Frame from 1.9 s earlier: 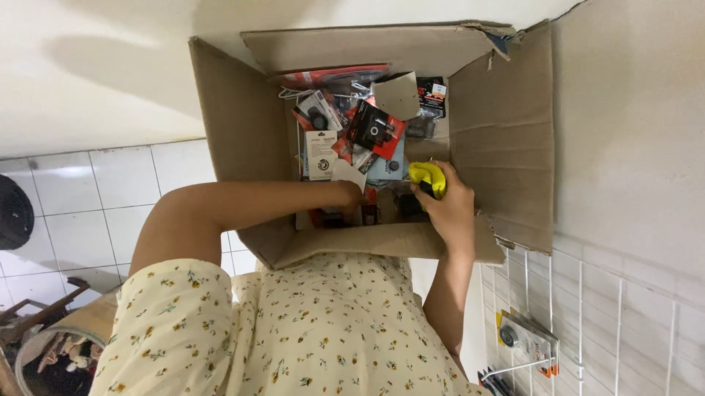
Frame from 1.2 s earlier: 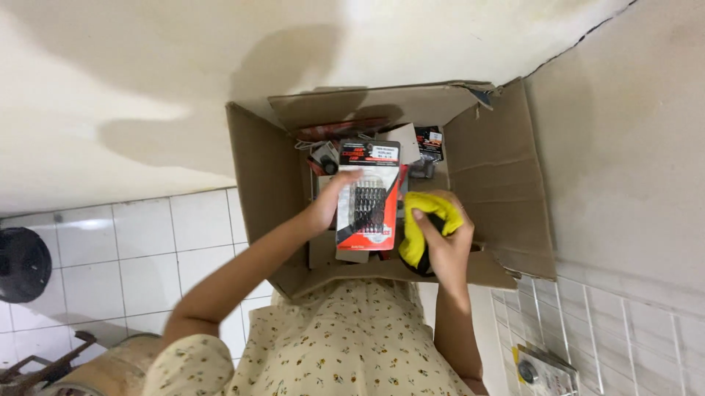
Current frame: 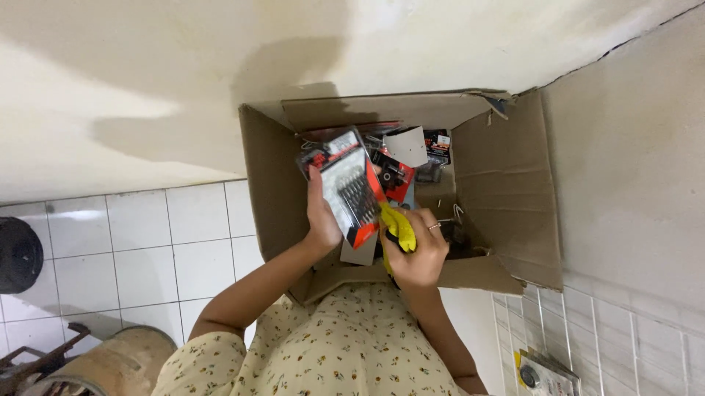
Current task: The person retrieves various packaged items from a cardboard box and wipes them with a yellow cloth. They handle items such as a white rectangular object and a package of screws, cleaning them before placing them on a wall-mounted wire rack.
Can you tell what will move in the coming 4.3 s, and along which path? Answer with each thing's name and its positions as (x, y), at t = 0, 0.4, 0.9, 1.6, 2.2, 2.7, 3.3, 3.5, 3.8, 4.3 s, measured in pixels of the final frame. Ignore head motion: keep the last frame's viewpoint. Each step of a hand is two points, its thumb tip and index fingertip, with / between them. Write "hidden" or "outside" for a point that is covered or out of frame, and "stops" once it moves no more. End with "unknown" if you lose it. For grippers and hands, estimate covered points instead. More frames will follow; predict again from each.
yellow and black cloth: (398, 230) (367, 228) (383, 226) (402, 222) (402, 222) (414, 211) (417, 207) (428, 214) (444, 228) (421, 206)
red and black blister pack of screws with white back: (345, 187) (353, 181) (361, 183) (379, 212) (372, 220) (377, 216) (378, 214) (379, 214) (384, 209) (371, 205)
left hand: (309, 166)/(364, 165) (325, 171)/(370, 166) (334, 170)/(377, 169) (360, 183)/(398, 198) (373, 193)/(398, 214) (370, 192)/(403, 186) (364, 194)/(399, 195) (362, 192)/(397, 194) (355, 186)/(394, 189) (344, 183)/(389, 189)
right hand: (387, 231)/(397, 210) (359, 233)/(371, 207) (380, 211)/(391, 198) (400, 218)/(403, 200) (392, 215)/(404, 195) (395, 204)/(411, 182) (404, 194)/(422, 180) (419, 197)/(433, 182) (441, 210)/(458, 189) (406, 204)/(415, 177)

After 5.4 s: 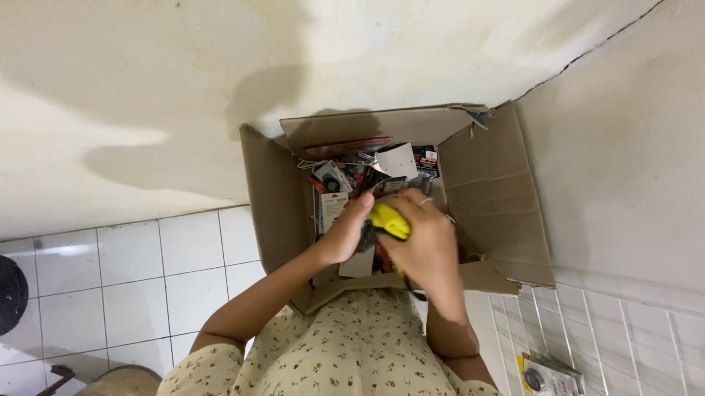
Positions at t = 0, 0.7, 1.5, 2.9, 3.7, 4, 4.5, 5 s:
yellow and black cloth: (390, 222) (360, 243) (358, 264) (350, 245) (389, 217) (400, 205) (390, 216) (408, 200)
red and black blister pack of screws with white back: (373, 212) (357, 193) (329, 200) (350, 192) (366, 217) (362, 217) (366, 221) (369, 220)
left hand: (361, 196)/(387, 214) (338, 202)/(374, 171) (275, 197)/(347, 154) (308, 183)/(372, 182) (344, 188)/(382, 195) (340, 185)/(381, 196) (357, 193)/(389, 192) (353, 194)/(379, 183)
right hand: (387, 229)/(387, 205) (360, 240)/(364, 216) (355, 258)/(359, 240) (351, 240)/(360, 220) (386, 215)/(375, 207) (393, 214)/(380, 203) (396, 213)/(386, 194) (398, 199)/(411, 180)

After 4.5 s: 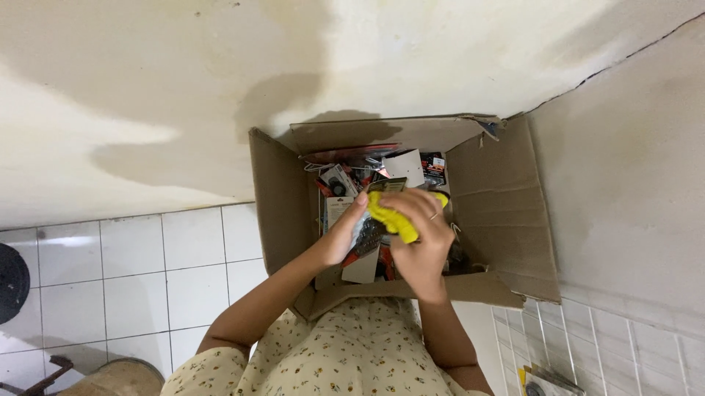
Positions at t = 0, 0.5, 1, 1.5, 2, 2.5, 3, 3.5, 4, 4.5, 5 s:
yellow and black cloth: (395, 218) (413, 203) (415, 208) (402, 218) (384, 227) (373, 241) (373, 257) (407, 235) (406, 232) (380, 251) (362, 259)
red and black blister pack of screws with white back: (370, 222) (373, 221) (369, 216) (372, 218) (369, 204) (368, 192) (346, 195) (364, 205) (362, 205) (353, 185) (342, 195)
left hand: (363, 194)/(393, 194) (358, 195)/(384, 184) (344, 192)/(379, 187) (358, 190)/(375, 181) (359, 193)/(383, 177) (334, 197)/(379, 176) (295, 177)/(371, 165) (323, 173)/(401, 180) (322, 176)/(399, 182) (347, 190)/(354, 149) (308, 186)/(367, 154)
right hand: (401, 215)/(392, 195) (404, 201)/(418, 182) (411, 208)/(421, 188) (396, 229)/(394, 203) (375, 232)/(385, 204) (359, 240)/(373, 219) (362, 258)/(369, 236) (396, 227)/(409, 213) (394, 221)/(404, 209) (372, 244)/(382, 228) (360, 242)/(366, 227)

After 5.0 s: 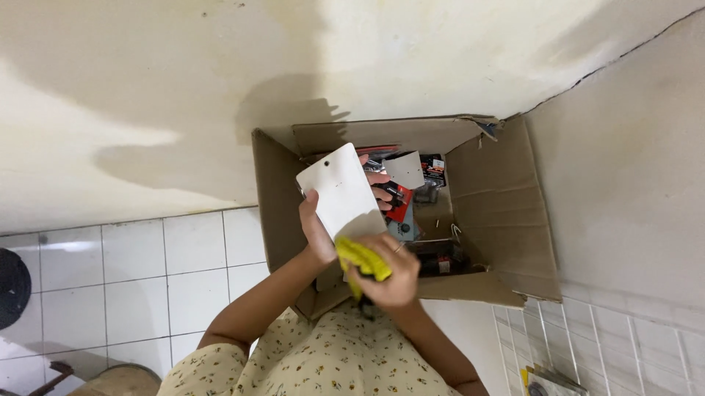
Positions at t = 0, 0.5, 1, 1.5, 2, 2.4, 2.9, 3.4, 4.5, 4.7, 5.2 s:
yellow and black cloth: (362, 262) (389, 220) (391, 218) (378, 230) (352, 252) (434, 215) (362, 242) (371, 222) (371, 256) (360, 253) (364, 220)
red and black blister pack of screws with white back: (343, 198) (354, 210) (362, 230) (347, 213) (326, 196) (336, 197) (350, 202) (333, 197) (342, 201) (355, 203) (366, 210)
left hand: (309, 189)/(367, 157) (311, 198)/(378, 177) (347, 227)/(382, 224) (310, 210)/(378, 180) (273, 193)/(346, 158) (282, 176)/(358, 152) (312, 165)/(368, 164) (293, 170)/(349, 151) (292, 171)/(352, 150) (311, 173)/(372, 163) (329, 179)/(388, 183)
right hand: (360, 245)/(366, 230) (370, 218)/(378, 198) (373, 211)/(387, 197) (369, 221)/(383, 202) (350, 240)/(357, 222) (412, 208)/(429, 190) (351, 272)/(341, 231) (359, 245)/(364, 214) (357, 262)/(366, 241) (363, 250)/(370, 226) (360, 226)/(359, 197)

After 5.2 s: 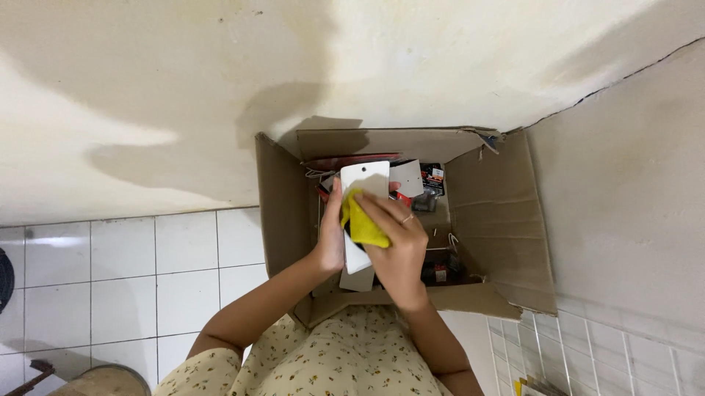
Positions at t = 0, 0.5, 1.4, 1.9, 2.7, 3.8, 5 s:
yellow and black cloth: (362, 221) (370, 244) (391, 218) (376, 245) (401, 239) (390, 211) (360, 285)
red and black blister pack of screws with white back: (365, 211) (327, 196) (367, 236) (340, 206) (347, 209) (363, 222) (352, 303)
left hand: (331, 179)/(388, 186) (278, 172)/(342, 149) (358, 207)/(389, 201) (313, 186)/(345, 152) (333, 184)/(356, 140) (351, 197)/(373, 159) (331, 281)/(357, 277)
right hand: (359, 227)/(359, 198) (357, 252)/(361, 230) (389, 211)/(398, 193) (377, 240)/(383, 218) (394, 234)/(401, 214) (385, 200)/(390, 186) (383, 330)/(386, 316)

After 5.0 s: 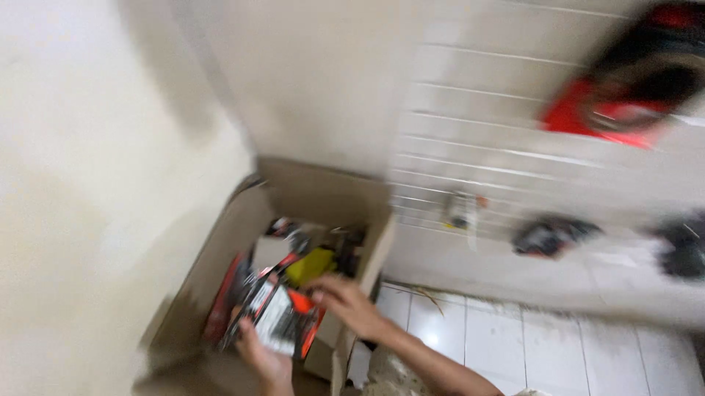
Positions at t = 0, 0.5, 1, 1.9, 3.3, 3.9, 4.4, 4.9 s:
red and black blister pack of screws with white back: (281, 317) (436, 359) outside outside outside outside outside outside
left hand: (247, 335)/(264, 299) (417, 341)/(421, 345) outside outside outside outside outside outside/(521, 378)
right hand: (316, 296)/(309, 286) (481, 395)/(475, 386) outside outside outside outside outside outside/(616, 384)

